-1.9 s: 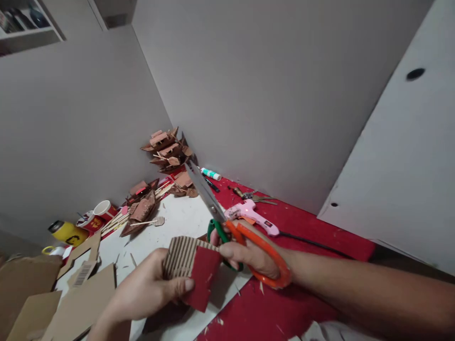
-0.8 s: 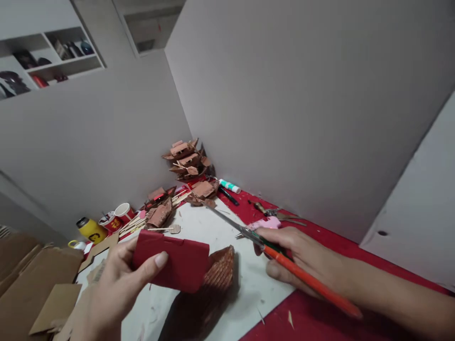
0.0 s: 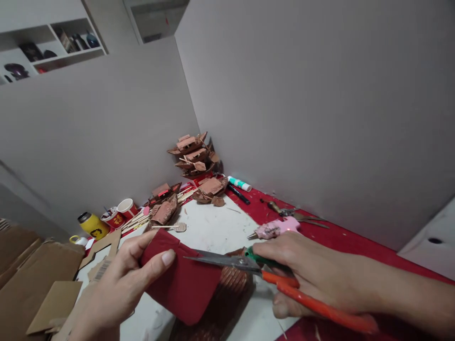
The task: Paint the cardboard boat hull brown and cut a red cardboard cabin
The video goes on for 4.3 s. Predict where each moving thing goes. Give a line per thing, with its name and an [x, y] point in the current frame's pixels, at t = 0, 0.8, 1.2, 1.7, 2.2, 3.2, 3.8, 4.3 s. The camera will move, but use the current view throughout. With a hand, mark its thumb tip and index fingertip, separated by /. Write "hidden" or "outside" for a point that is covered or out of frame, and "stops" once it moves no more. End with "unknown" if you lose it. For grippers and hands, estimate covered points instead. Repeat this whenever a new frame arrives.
scissors with orange and green handles: [250, 265] [269, 286] [296, 251] [280, 211] [270, 219] [243, 331] outside [246, 330]
red corrugated cardboard piece: [182, 276] [188, 286] [186, 238] [235, 274] [246, 263] [127, 292] [141, 296] [141, 298]
left hand: [172, 251]/[174, 239] [175, 256]/[178, 245] [166, 262]/[185, 243] outside/[193, 321] [257, 277]/[235, 268] [152, 297]/[141, 276] [166, 309]/[157, 301] [165, 304]/[151, 292]
right hand: [268, 311]/[280, 282] [289, 331]/[301, 313] [312, 278]/[305, 295] [263, 254]/[277, 275] [268, 251]/[290, 256] outside outside outside

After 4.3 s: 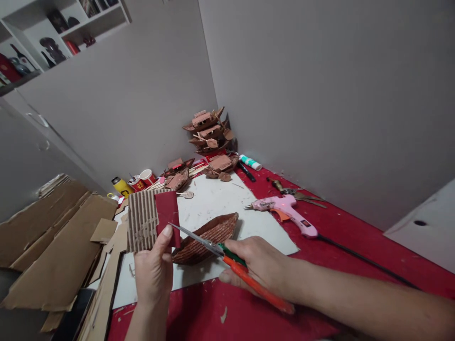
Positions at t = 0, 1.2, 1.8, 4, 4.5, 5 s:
scissors with orange and green handles: [219, 251] [219, 252] [219, 247] [220, 261] [220, 255] [221, 250]
red corrugated cardboard piece: [154, 221] [136, 227] [145, 222] [155, 237] [152, 241] [151, 236]
left hand: [167, 225]/[160, 220] [158, 227]/[148, 216] [164, 223]/[156, 217] [160, 233]/[151, 212] [158, 239]/[148, 223] [158, 234]/[146, 217]
right hand: [218, 277]/[239, 269] [218, 283]/[234, 265] [220, 276]/[236, 260] [222, 291]/[243, 277] [221, 286]/[237, 266] [221, 275]/[235, 261]

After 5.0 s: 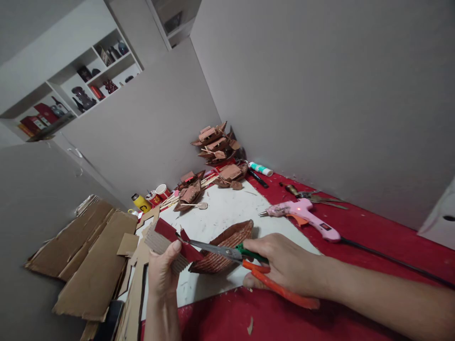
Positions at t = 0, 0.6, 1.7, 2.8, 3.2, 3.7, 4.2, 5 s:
scissors with orange and green handles: [237, 255] [238, 252] [237, 251] [247, 255] [234, 291] [240, 272] stops
red corrugated cardboard piece: [173, 243] [175, 247] [176, 243] [163, 237] [156, 227] [193, 249] [224, 265] [223, 228]
left hand: [179, 241]/[167, 227] [178, 245]/[168, 235] [183, 247]/[172, 237] [164, 231]/[157, 225] [160, 231]/[153, 226] [195, 245]/[195, 246] [209, 242]/[209, 231] [218, 242]/[218, 235]
right hand: [240, 280]/[255, 268] [245, 287]/[257, 265] [244, 271]/[256, 254] [253, 286]/[270, 264] [258, 294]/[259, 286] [237, 239]/[226, 239] [248, 247]/[236, 255] [242, 240]/[241, 247]

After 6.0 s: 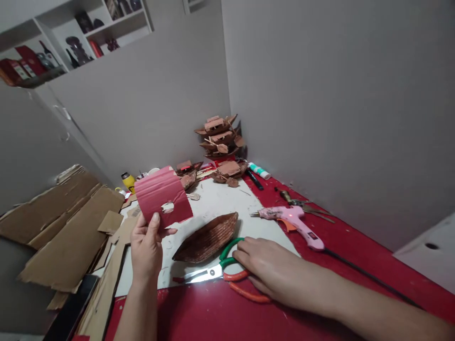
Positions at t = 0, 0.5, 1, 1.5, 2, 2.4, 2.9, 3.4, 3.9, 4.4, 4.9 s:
scissors with orange and green handles: [217, 271] [216, 280] [221, 307] [226, 250] [224, 252] [223, 253] [225, 257] [219, 251] [219, 244] stops
red corrugated cardboard piece: [163, 197] [146, 200] [146, 200] [170, 203] [180, 211] [185, 215] [185, 217] [175, 206] [180, 204] [186, 205] [185, 209]
left hand: [159, 214]/[157, 204] [144, 214]/[142, 206] [144, 214]/[142, 206] [161, 219]/[161, 209] [167, 222]/[167, 210] [170, 223]/[172, 212] [168, 224]/[170, 212] [164, 221]/[162, 214] [171, 223]/[166, 215] [175, 219]/[169, 213] [172, 218]/[169, 213]
right hand: [251, 268]/[242, 270] [249, 288]/[245, 280] [251, 320]/[239, 296] [235, 273]/[249, 273] [234, 277]/[251, 281] [230, 274]/[254, 280] [234, 277]/[256, 282] [231, 278]/[247, 274] [231, 262]/[242, 260] [234, 262]/[247, 258] [237, 262]/[251, 261]

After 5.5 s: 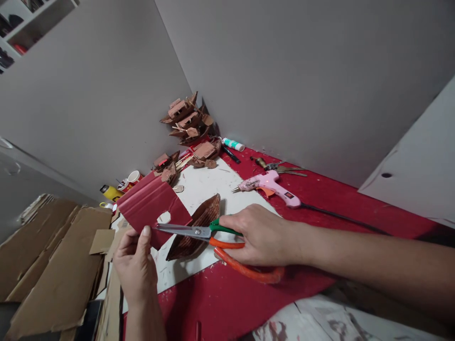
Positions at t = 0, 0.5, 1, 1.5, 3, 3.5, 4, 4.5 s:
scissors with orange and green handles: [204, 232] [205, 232] [205, 231] [206, 231] [214, 275] stops
red corrugated cardboard piece: [154, 208] [155, 209] [154, 212] [149, 211] [148, 217] [199, 230] [197, 225] [199, 224]
left hand: [146, 227]/[141, 231] [149, 227]/[144, 233] [151, 226]/[145, 220] [152, 224]/[142, 219] [145, 226]/[127, 215] [191, 238]/[159, 208] [194, 243]/[176, 220] [196, 247]/[192, 228]
right hand: [220, 247]/[235, 241] [221, 246]/[236, 239] [220, 244]/[235, 238] [220, 244]/[236, 240] [229, 272]/[234, 262] [208, 208]/[198, 208] [208, 204]/[198, 213] [206, 206]/[200, 215]

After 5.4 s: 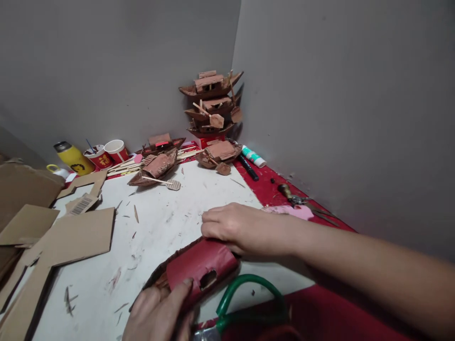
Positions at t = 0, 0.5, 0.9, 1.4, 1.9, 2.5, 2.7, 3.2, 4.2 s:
red corrugated cardboard piece: [200, 268] [202, 280] [199, 272] [197, 270] [198, 268] [200, 267] [199, 269] [198, 272] [196, 273]
right hand: [215, 237]/[214, 245] [212, 240]/[220, 252] [215, 240]/[216, 248] [213, 242]/[209, 248] [212, 241]/[204, 246] [211, 241]/[205, 245] [211, 242]/[203, 245] [209, 246]/[203, 247] [216, 242]/[214, 251]

